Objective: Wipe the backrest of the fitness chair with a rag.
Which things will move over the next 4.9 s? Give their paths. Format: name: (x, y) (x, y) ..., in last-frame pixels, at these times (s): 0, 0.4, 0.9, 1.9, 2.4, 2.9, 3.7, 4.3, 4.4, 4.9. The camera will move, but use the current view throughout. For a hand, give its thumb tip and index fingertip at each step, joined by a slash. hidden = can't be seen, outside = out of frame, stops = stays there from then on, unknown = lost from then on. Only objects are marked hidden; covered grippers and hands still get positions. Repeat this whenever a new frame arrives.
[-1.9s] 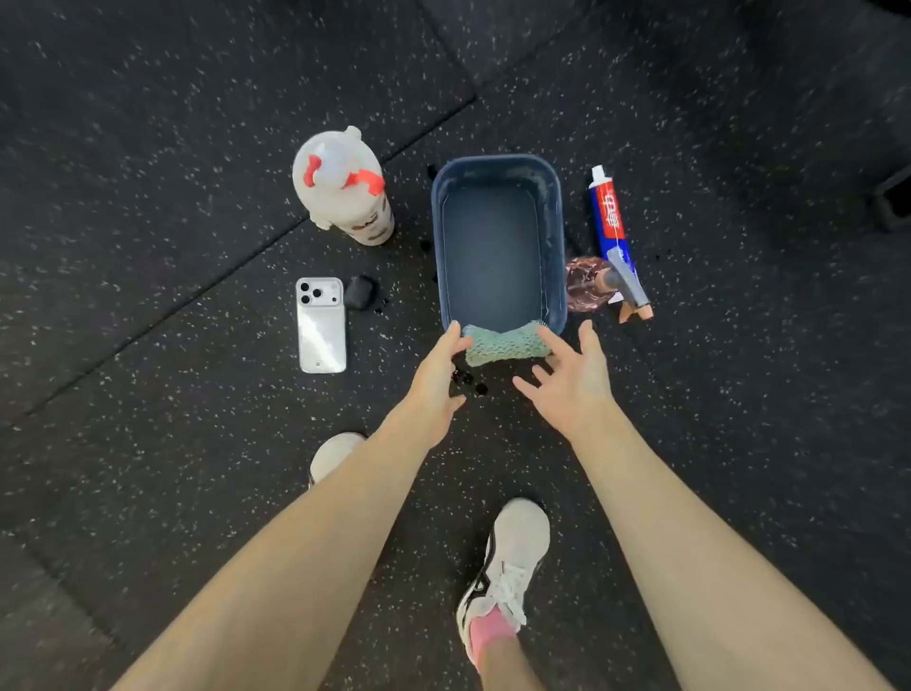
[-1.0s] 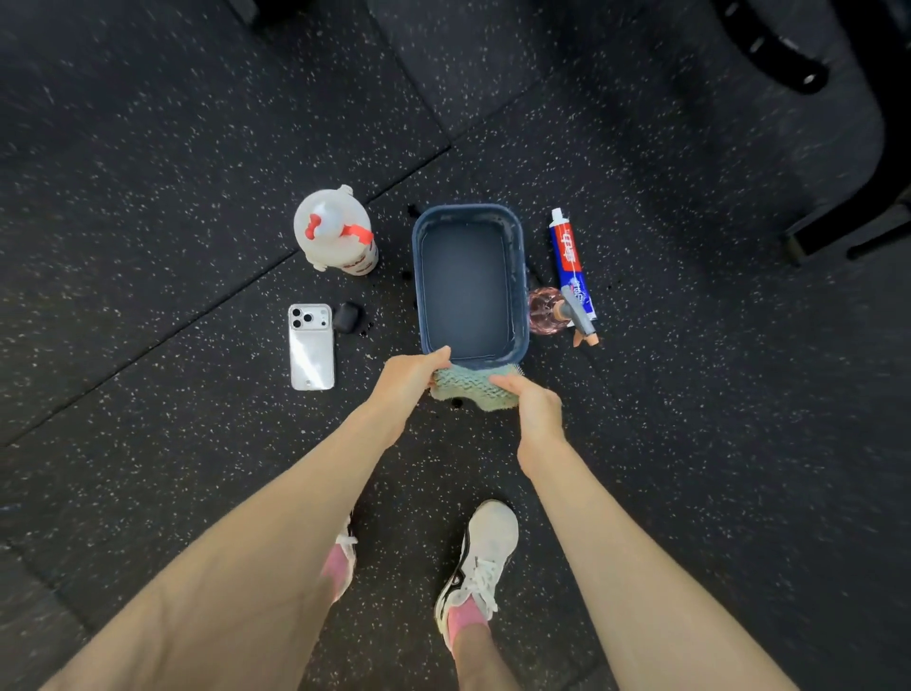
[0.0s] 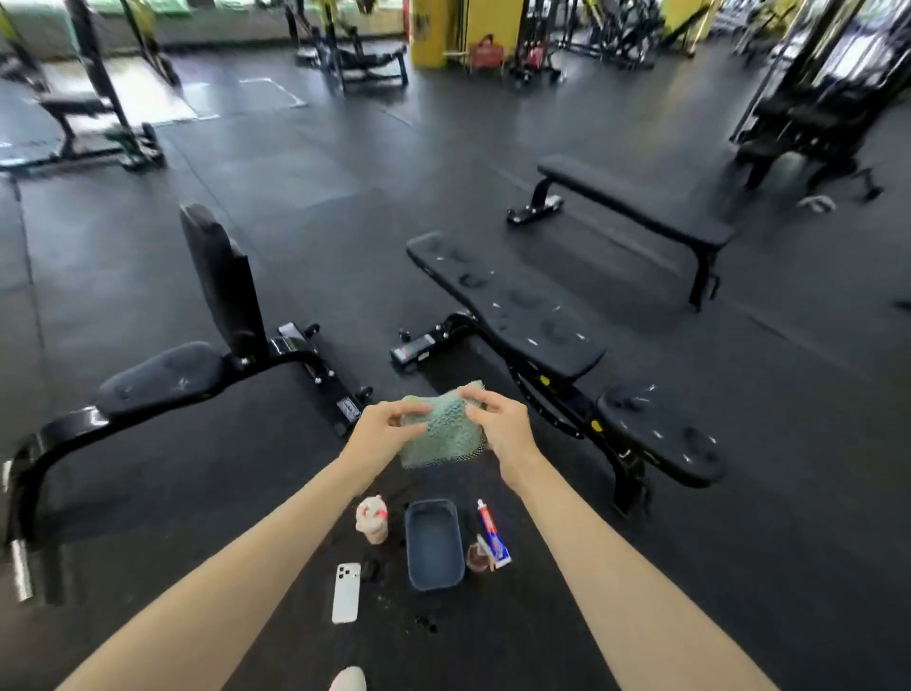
green cleaning rag: (444, 429) (379, 406) (112, 426) outside outside outside (63, 222) (105, 215) (106, 211) (129, 254)
left hand: (424, 433)/(434, 414) (351, 390)/(357, 365) (78, 433)/(88, 396) outside outside outside (69, 223)/(75, 219) (119, 216)/(122, 216) (113, 212)/(129, 219) (131, 256)/(148, 263)
right hand: (467, 415)/(456, 395) (421, 382)/(408, 373) (163, 424)/(162, 394) (8, 291)/(11, 288) outside outside (92, 218)/(97, 234) (120, 217)/(124, 222) (119, 216)/(122, 215) (145, 253)/(158, 256)

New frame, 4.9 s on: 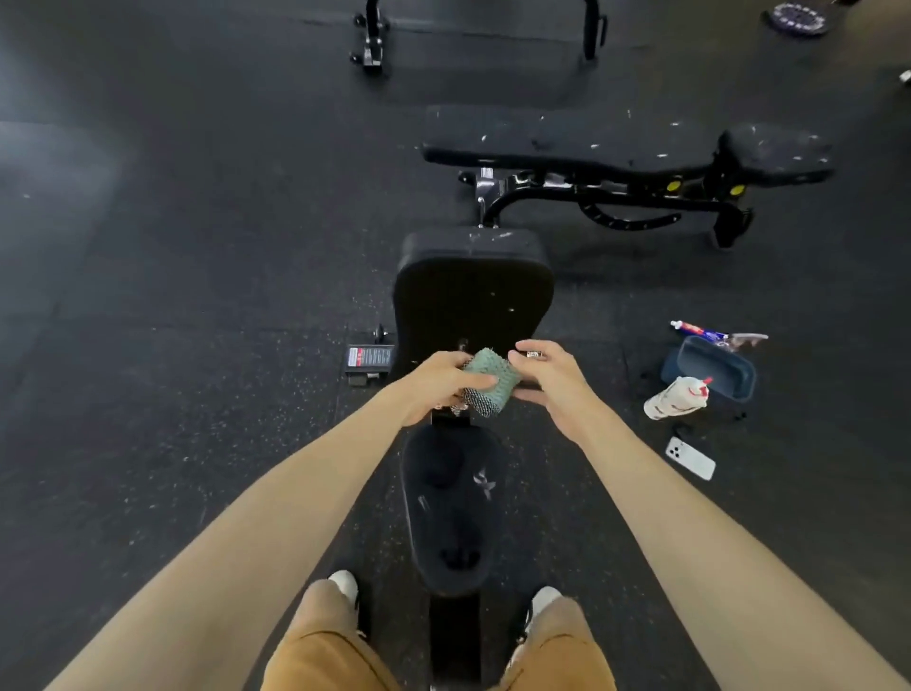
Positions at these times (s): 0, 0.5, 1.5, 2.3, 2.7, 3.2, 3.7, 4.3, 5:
green cleaning rag: (488, 380) (483, 350) (495, 334) (508, 303) (505, 300) (516, 313) (527, 307) (534, 287) (539, 307)
left hand: (497, 380)/(493, 372) (474, 356)/(476, 335) (481, 334)/(491, 324) (495, 306)/(504, 291) (489, 305)/(501, 293) (499, 315)/(514, 301) (505, 308)/(523, 291) (510, 294)/(529, 276) (517, 312)/(533, 294)
right hand: (509, 356)/(512, 346) (566, 321)/(556, 320) (560, 255)/(550, 250) (550, 266)/(531, 258) (554, 267)/(537, 255) (555, 267)/(537, 256) (555, 269)/(528, 267) (570, 273)/(525, 267) (574, 270)/(532, 262)

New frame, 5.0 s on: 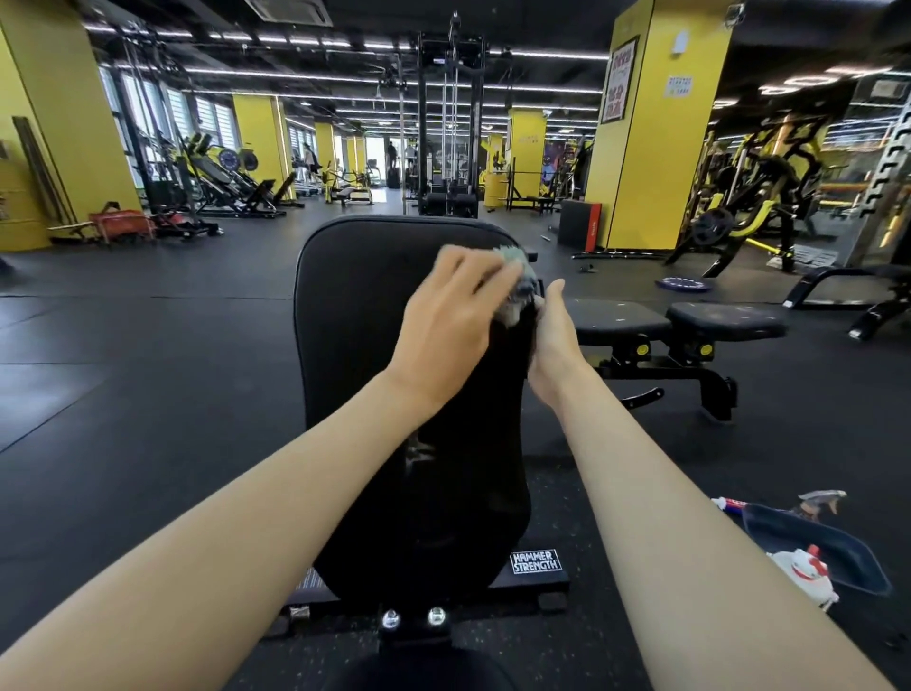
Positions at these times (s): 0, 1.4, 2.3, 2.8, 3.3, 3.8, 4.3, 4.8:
green cleaning rag: (514, 284) (406, 274) (439, 257) (385, 274) (332, 321) (312, 357) (321, 366) (352, 370)
left hand: (481, 290)/(500, 267) (383, 291)/(397, 257) (412, 277)/(426, 234) (366, 305)/(361, 258) (335, 357)/(318, 313) (322, 386)/(295, 357) (328, 400)/(304, 364) (336, 408)/(336, 368)
right hand: (555, 279)/(499, 295) (518, 255)/(503, 283) (553, 253)/(490, 298) (532, 275)/(503, 298) (542, 282)/(512, 302) (484, 275)/(499, 295) (475, 309)/(499, 298) (476, 305)/(498, 297)

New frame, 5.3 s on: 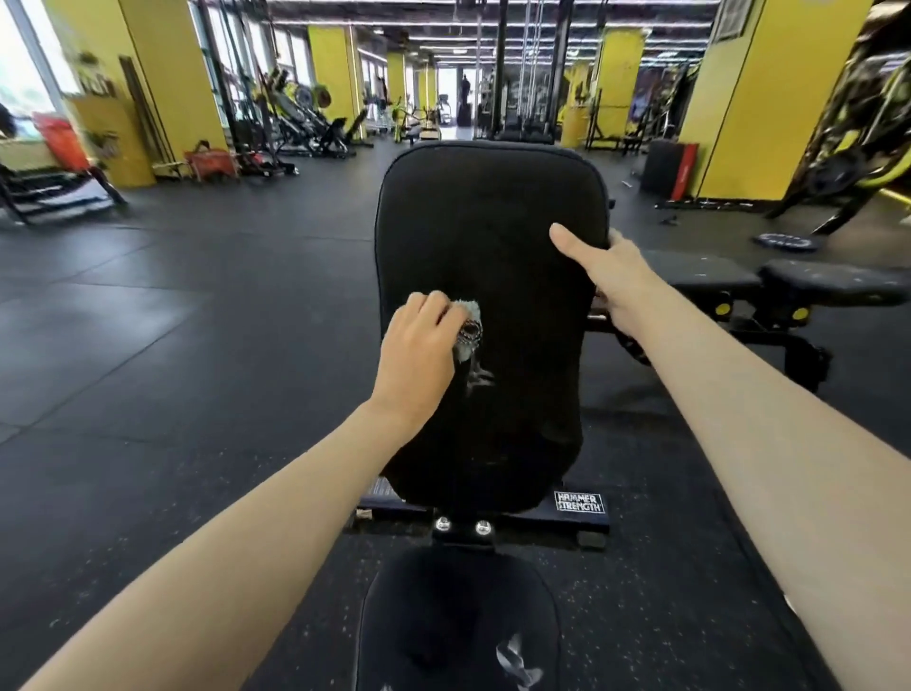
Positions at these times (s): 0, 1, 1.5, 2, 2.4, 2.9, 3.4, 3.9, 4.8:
green cleaning rag: (465, 329) (491, 243) (487, 276) (492, 330) (537, 320) (551, 319) (571, 317) (575, 337) (554, 327)
left hand: (428, 348)/(456, 318) (452, 268)/(476, 237) (445, 284)/(478, 256) (465, 314)/(507, 298) (501, 324)/(534, 312) (518, 328)/(549, 310) (530, 328)/(569, 305) (537, 347)/(572, 332) (522, 340)/(540, 318)
right hand: (549, 221)/(568, 224) (533, 417)/(544, 350) (540, 396)/(533, 329) (531, 391)/(534, 324) (524, 399)/(532, 330) (534, 403)/(546, 364) (538, 433)/(539, 379) (560, 443)/(559, 402) (545, 457)/(544, 398)

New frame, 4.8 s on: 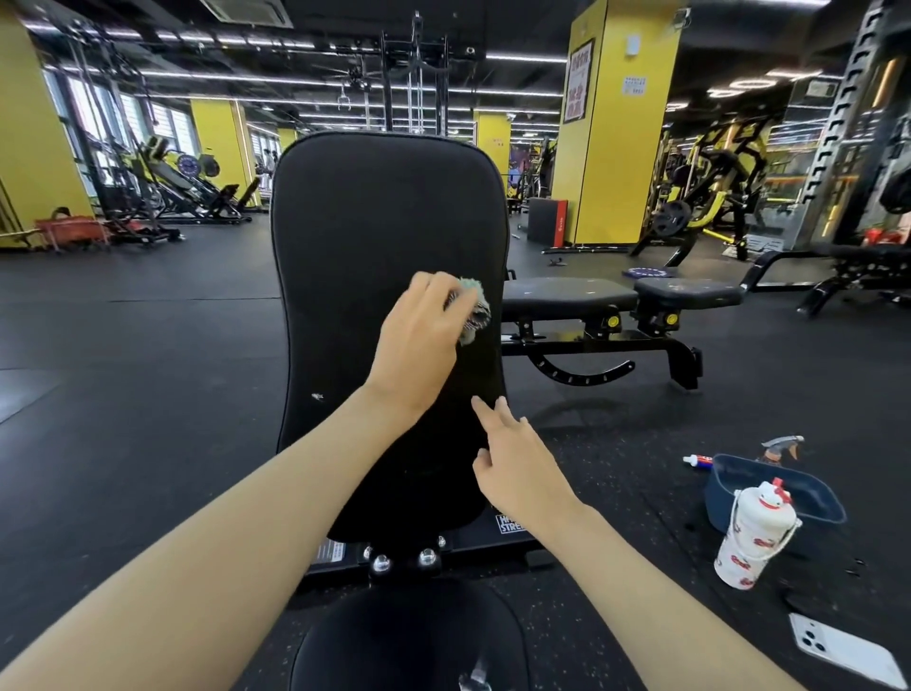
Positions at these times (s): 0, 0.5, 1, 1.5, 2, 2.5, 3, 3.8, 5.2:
green cleaning rag: (473, 309) (443, 309) (427, 320) (401, 343) (389, 366) (360, 377) (334, 390) (314, 398) (366, 437)
left hand: (443, 327)/(458, 302) (414, 323)/(432, 300) (400, 328)/(415, 312) (377, 350)/(398, 335) (359, 372)/(385, 353) (322, 390)/(356, 365) (299, 403)/(327, 383) (279, 430)/(308, 395) (337, 447)/(356, 424)
right hand: (482, 448)/(472, 389) (472, 420)/(474, 365) (451, 421)/(456, 369) (450, 423)/(445, 364) (450, 426)/(447, 365) (444, 427)/(447, 366) (450, 434)/(451, 370) (455, 446)/(448, 376) (443, 438)/(439, 378)

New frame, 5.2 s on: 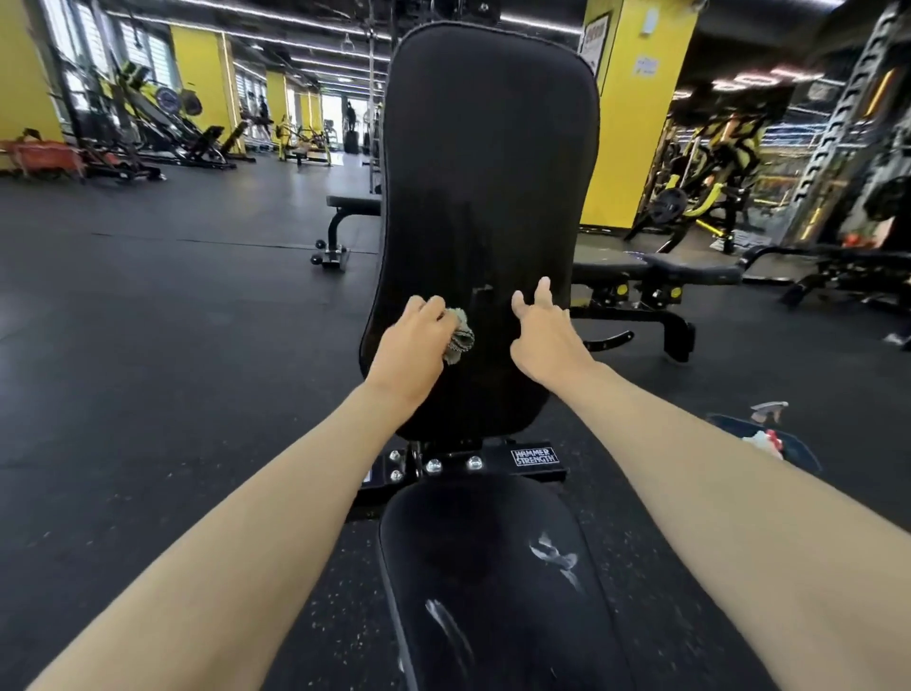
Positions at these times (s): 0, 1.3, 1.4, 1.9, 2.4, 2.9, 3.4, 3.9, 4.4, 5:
green cleaning rag: (457, 335) (494, 319) (497, 352) (504, 345) (530, 334) (555, 325) (586, 309) (569, 323) (575, 341) (592, 359)
left hand: (430, 341)/(448, 323) (468, 334)/(486, 304) (475, 360)/(492, 338) (476, 357)/(497, 335) (496, 359)/(519, 339) (522, 344)/(544, 325) (552, 336)/(574, 306) (533, 336)/(563, 319) (542, 355)/(572, 337) (556, 378)/(589, 356)
right hand: (526, 342)/(521, 290) (544, 370)/(535, 301) (543, 374)/(535, 304) (542, 411)/(536, 347) (536, 414)/(538, 349) (542, 406)/(540, 351) (545, 414)/(535, 365) (562, 403)/(538, 381) (569, 422)/(557, 387) (573, 420)/(560, 401)

